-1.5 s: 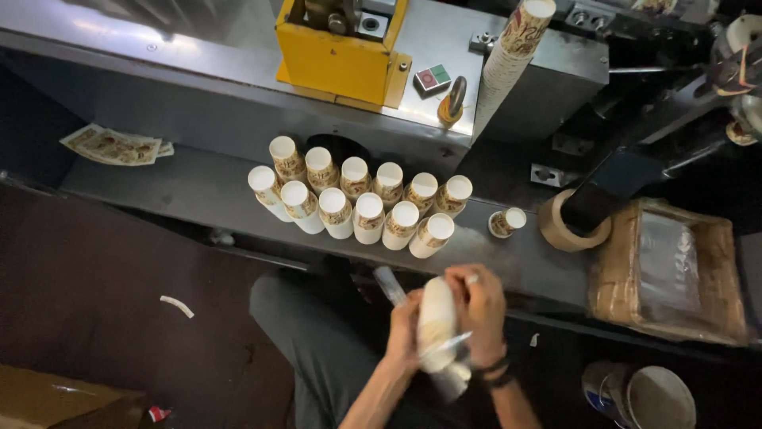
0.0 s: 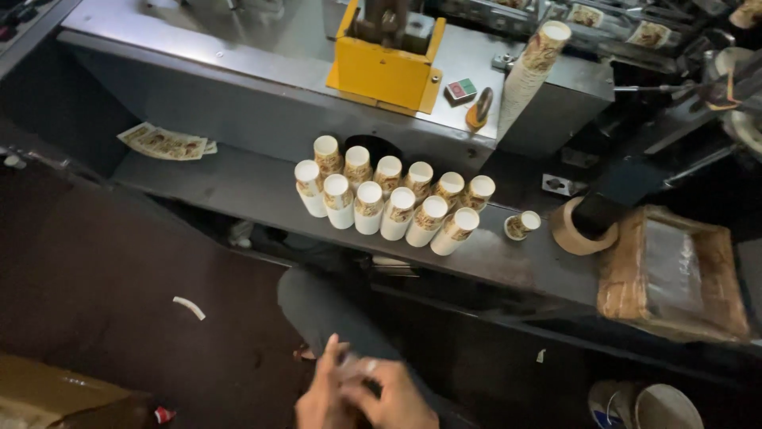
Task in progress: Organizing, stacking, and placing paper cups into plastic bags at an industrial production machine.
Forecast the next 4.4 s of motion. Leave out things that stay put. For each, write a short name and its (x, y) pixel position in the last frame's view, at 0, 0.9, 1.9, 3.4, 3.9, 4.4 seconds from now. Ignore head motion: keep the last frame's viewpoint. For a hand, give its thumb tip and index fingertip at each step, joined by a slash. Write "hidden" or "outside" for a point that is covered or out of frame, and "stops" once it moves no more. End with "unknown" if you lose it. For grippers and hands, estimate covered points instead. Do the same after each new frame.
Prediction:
clear plastic bag: hidden (393, 370) (416, 340) (362, 395) (350, 415) hidden
left hand: (365, 412)/(341, 374) (394, 352)/(403, 347) (424, 302)/(430, 313) (366, 407)/(366, 396) unknown
right hand: (344, 395)/(361, 365) (403, 335)/(389, 322) (470, 283)/(466, 289) (383, 402)/(376, 406) (366, 399)/(365, 375) (344, 395)/(340, 371)

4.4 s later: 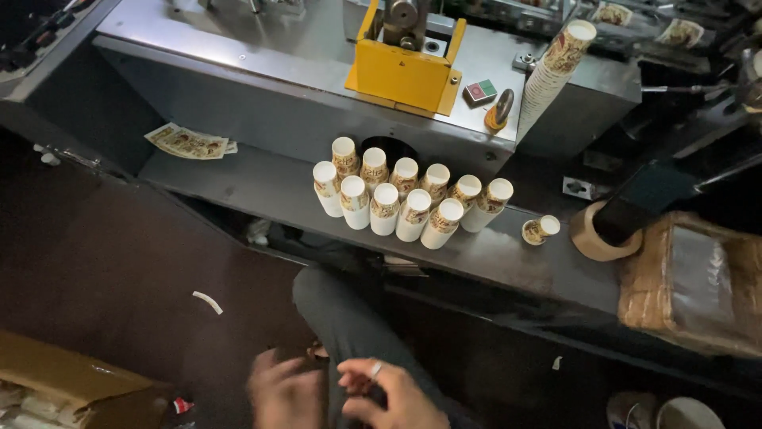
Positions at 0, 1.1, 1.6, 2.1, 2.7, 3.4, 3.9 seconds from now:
stack of printed paper cups: (442, 223) (442, 223) (442, 223) (442, 223) (438, 245) (438, 261) hidden
clear plastic bag: hidden (392, 381) (407, 428) (458, 249) (369, 289) (448, 256) (393, 394)
right hand: (353, 393)/(350, 368) (399, 340)/(395, 351) (410, 419)/(419, 421) (464, 228)/(471, 216) (467, 248)/(468, 237) (452, 265)/(458, 255) (403, 406)/(395, 400)

